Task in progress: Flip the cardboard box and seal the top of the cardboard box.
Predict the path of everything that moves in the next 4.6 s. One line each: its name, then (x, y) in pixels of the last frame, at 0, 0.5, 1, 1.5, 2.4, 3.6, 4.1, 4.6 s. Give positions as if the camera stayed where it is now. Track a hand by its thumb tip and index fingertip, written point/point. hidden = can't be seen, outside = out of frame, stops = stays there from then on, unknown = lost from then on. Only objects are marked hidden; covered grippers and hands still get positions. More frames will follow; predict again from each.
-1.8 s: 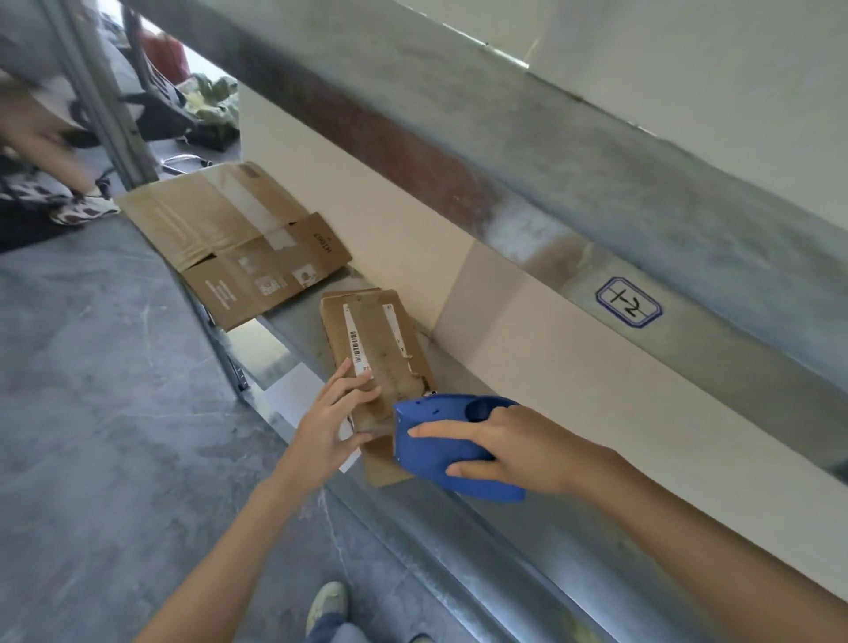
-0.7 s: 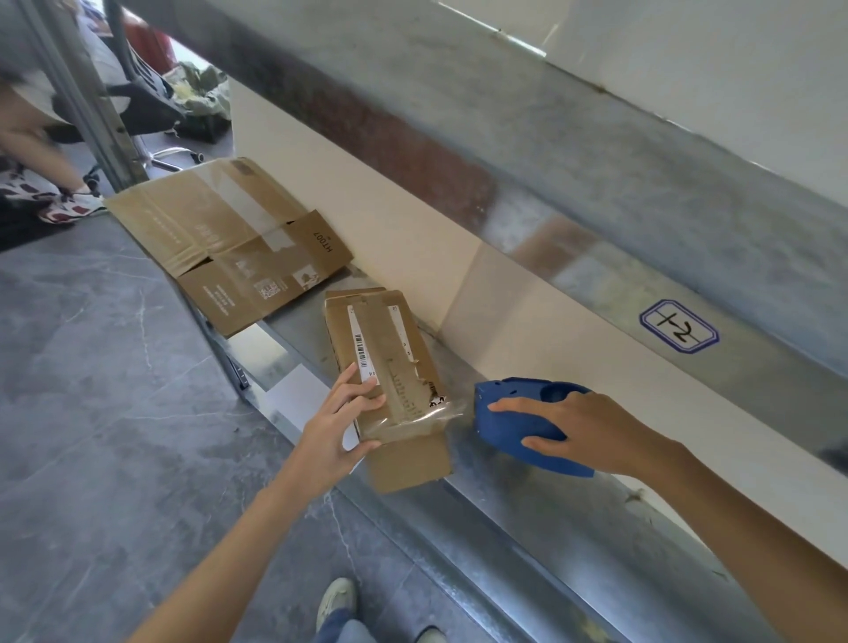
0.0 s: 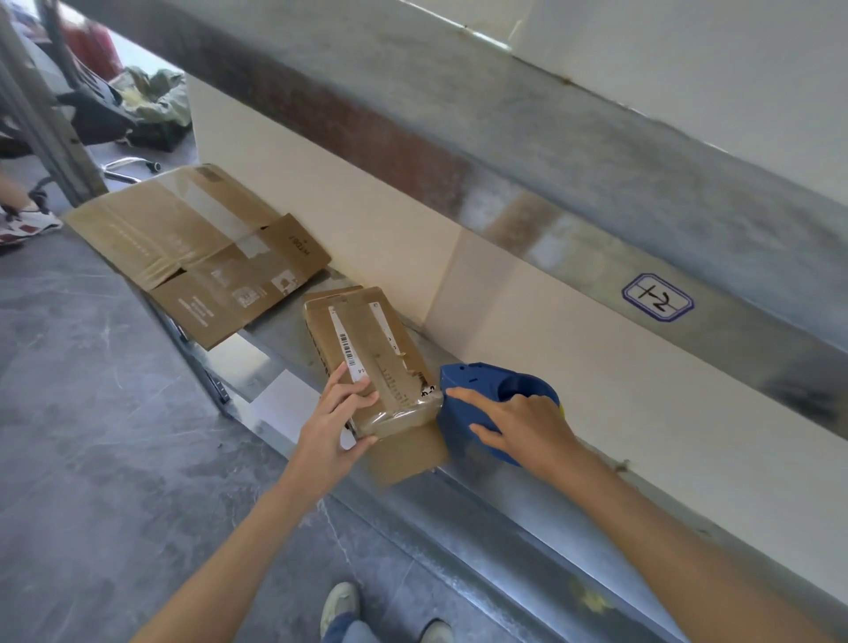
blue tape dispenser: (498, 408) (485, 403) (504, 417) (495, 421) (513, 427) stops
left hand: (377, 438)/(376, 397) (376, 438)/(375, 401) (378, 436)/(375, 397) (378, 436)/(373, 397) (383, 427)/(376, 396) (361, 415)/(375, 396) (347, 417)/(373, 394) (345, 414)/(372, 393)
right hand: (472, 411)/(450, 374) (457, 406)/(443, 371) (492, 419)/(502, 369) (490, 416)/(506, 376) (422, 418)/(408, 379) (440, 388)/(414, 375) (451, 382)/(413, 365) (438, 379)/(415, 366)

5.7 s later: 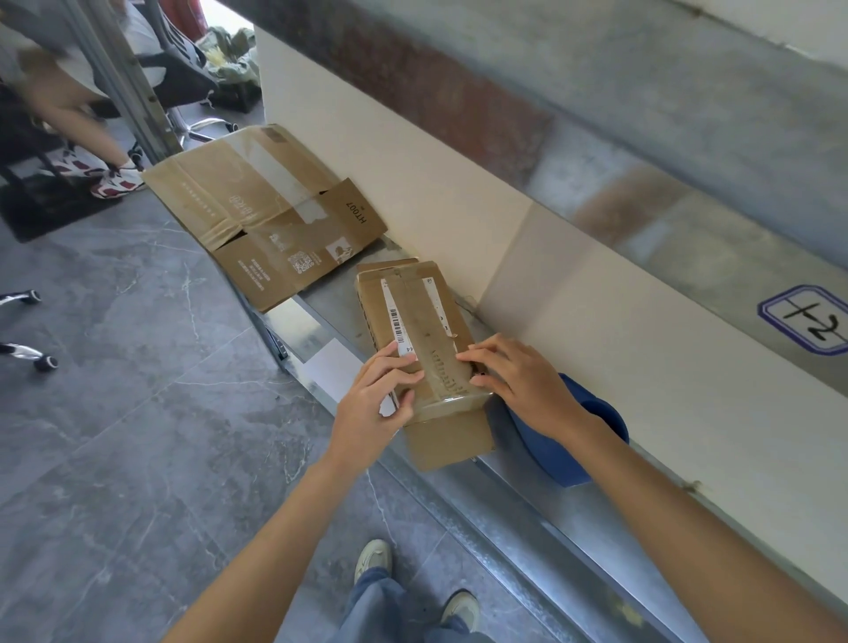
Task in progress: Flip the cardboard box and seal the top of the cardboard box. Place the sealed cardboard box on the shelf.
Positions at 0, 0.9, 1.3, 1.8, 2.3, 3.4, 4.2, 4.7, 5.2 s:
small cardboard box with torn white labels: (421, 347) (424, 349) (421, 348) (406, 337) (401, 335) (397, 330) (401, 317) (410, 275) (435, 277)
left hand: (410, 392)/(420, 379) (441, 405)/(421, 384) (439, 402)/(422, 383) (379, 375)/(394, 321) (360, 331)/(373, 269) (351, 333)/(363, 260) (351, 306)/(347, 274) (336, 268)/(358, 220) (367, 259)/(358, 199)
right hand: (476, 376)/(464, 353) (454, 403)/(462, 359) (443, 394)/(460, 363) (450, 392)/(465, 357) (391, 386)/(490, 375) (390, 390)/(483, 361) (420, 399)/(470, 378) (441, 369)/(506, 321) (487, 352)/(546, 333)

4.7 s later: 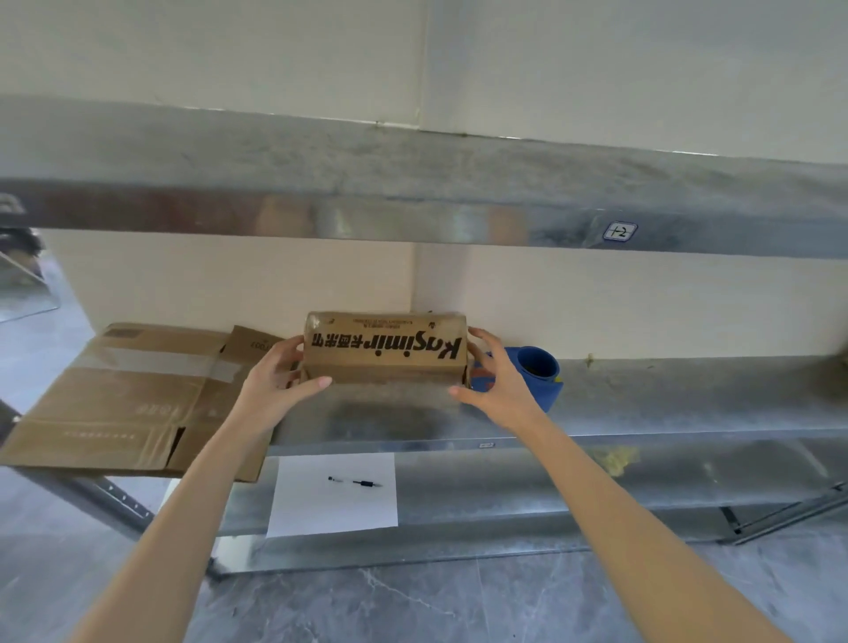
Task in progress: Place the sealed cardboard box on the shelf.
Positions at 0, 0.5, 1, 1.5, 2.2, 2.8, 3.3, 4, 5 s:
small cardboard box with torn white labels: (386, 347) (406, 336) (403, 355) (417, 365) (624, 358) outside outside outside outside
left hand: (330, 381)/(311, 339) (345, 359)/(311, 322) (350, 377)/(319, 327) (366, 412)/(339, 323) (582, 403)/(534, 312) (816, 422)/(770, 339) (832, 383)/(819, 320) (844, 384)/(816, 336) (819, 359)/(793, 342)
right hand: (450, 390)/(467, 331) (471, 356)/(491, 321) (467, 346)/(486, 330) (488, 315)/(502, 343) (670, 427)/(693, 343) outside outside outside outside

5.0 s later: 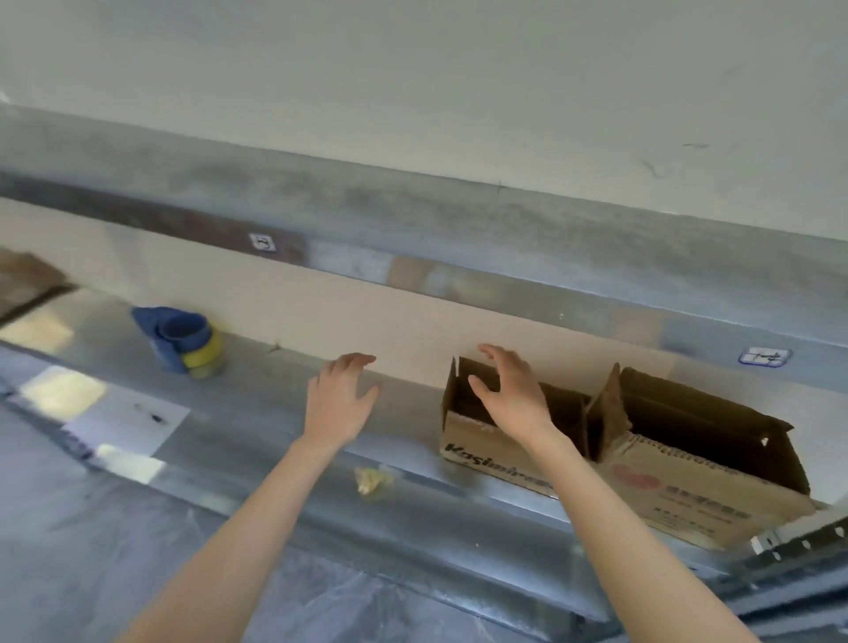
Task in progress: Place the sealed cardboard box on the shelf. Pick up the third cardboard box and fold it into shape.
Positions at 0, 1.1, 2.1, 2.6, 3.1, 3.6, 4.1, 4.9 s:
cardboard box with white tape stripe: (26, 281) (26, 281) (26, 281) (9, 308) (7, 285) (61, 287) (85, 290) (63, 287)
left hand: (377, 381)/(372, 359) outside outside outside outside outside outside outside
right hand: (471, 373)/(478, 342) outside/(3, 268) outside/(3, 257) outside/(21, 277) outside/(3, 251) outside/(39, 251) (48, 302)/(67, 265) (31, 246)/(51, 234)

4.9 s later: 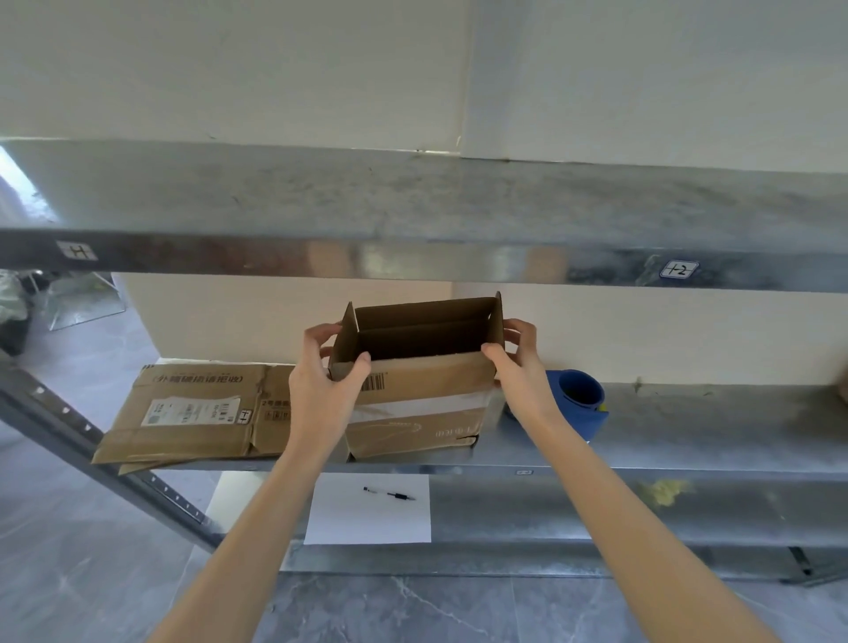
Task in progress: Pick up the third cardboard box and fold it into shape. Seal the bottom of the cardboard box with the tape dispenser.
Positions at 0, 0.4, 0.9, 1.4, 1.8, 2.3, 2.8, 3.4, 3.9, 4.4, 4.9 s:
blue tape dispenser: (570, 404) (570, 404) (570, 404) (570, 404) (570, 404) (570, 404) (570, 404) (570, 404) (570, 404) (548, 407) (552, 402)
cardboard box with white tape stripe: (419, 381) (419, 382) (423, 386) (420, 385) (421, 377) (416, 378) (395, 388) (408, 393) (411, 391) (417, 392) (423, 392)
left hand: (365, 353)/(343, 328) (373, 367)/(347, 314) (387, 387)/(362, 322) (390, 372)/(374, 315) (387, 381)/(381, 345) (367, 367)/(341, 310) (347, 379)/(347, 353) (364, 382)/(362, 365) (389, 385)/(395, 372) stops
right hand: (485, 341)/(502, 321) (488, 357)/(485, 319) (492, 365)/(505, 317) (494, 364)/(477, 327) (479, 360)/(479, 331) (468, 358)/(493, 299) (443, 370)/(441, 344) (457, 378)/(450, 356) (455, 377)/(450, 355) (549, 417)/(544, 375) (553, 420)/(536, 367)

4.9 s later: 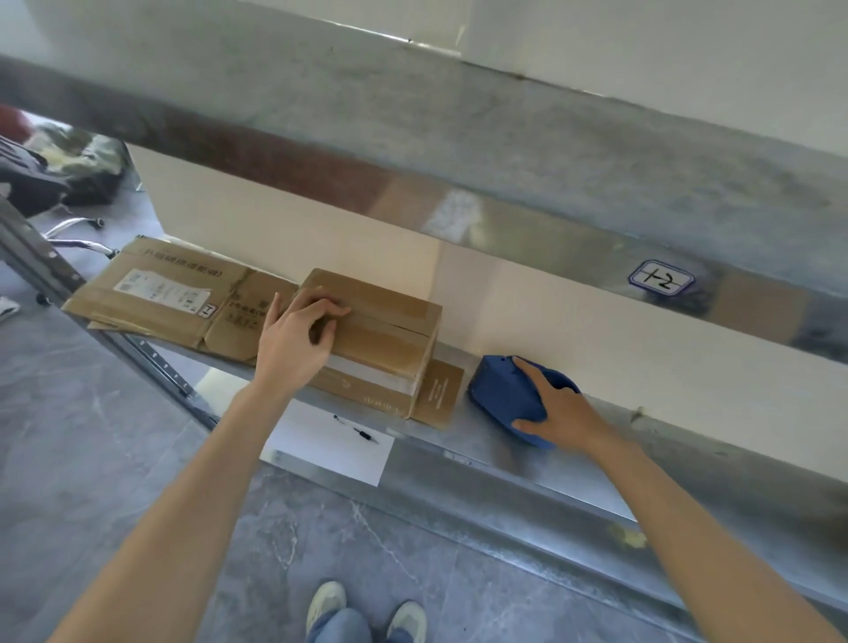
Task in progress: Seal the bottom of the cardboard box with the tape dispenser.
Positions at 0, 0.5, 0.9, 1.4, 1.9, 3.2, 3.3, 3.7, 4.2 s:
blue tape dispenser: (521, 399) (521, 391) (498, 350) (372, 302) (323, 302) (336, 309) (336, 308) (337, 305) (356, 297)
cardboard box with white tape stripe: (370, 342) (368, 341) (348, 334) (322, 331) (295, 332) (303, 340) (303, 340) (299, 331) (302, 326)
left hand: (330, 323)/(345, 315) (327, 324)/(345, 313) (320, 322)/(332, 298) (309, 318)/(325, 294) (303, 316)/(300, 279) (317, 289)/(342, 273) (320, 285)/(340, 269) (300, 283)/(314, 261) (262, 266)/(261, 231)
right hand: (514, 419)/(519, 356) (514, 411)/(521, 347) (488, 375)/(503, 306) (377, 302)/(384, 249) (324, 308)/(320, 271) (332, 324)/(328, 289) (334, 323)/(326, 287) (340, 320)/(327, 283) (350, 313)/(341, 274)

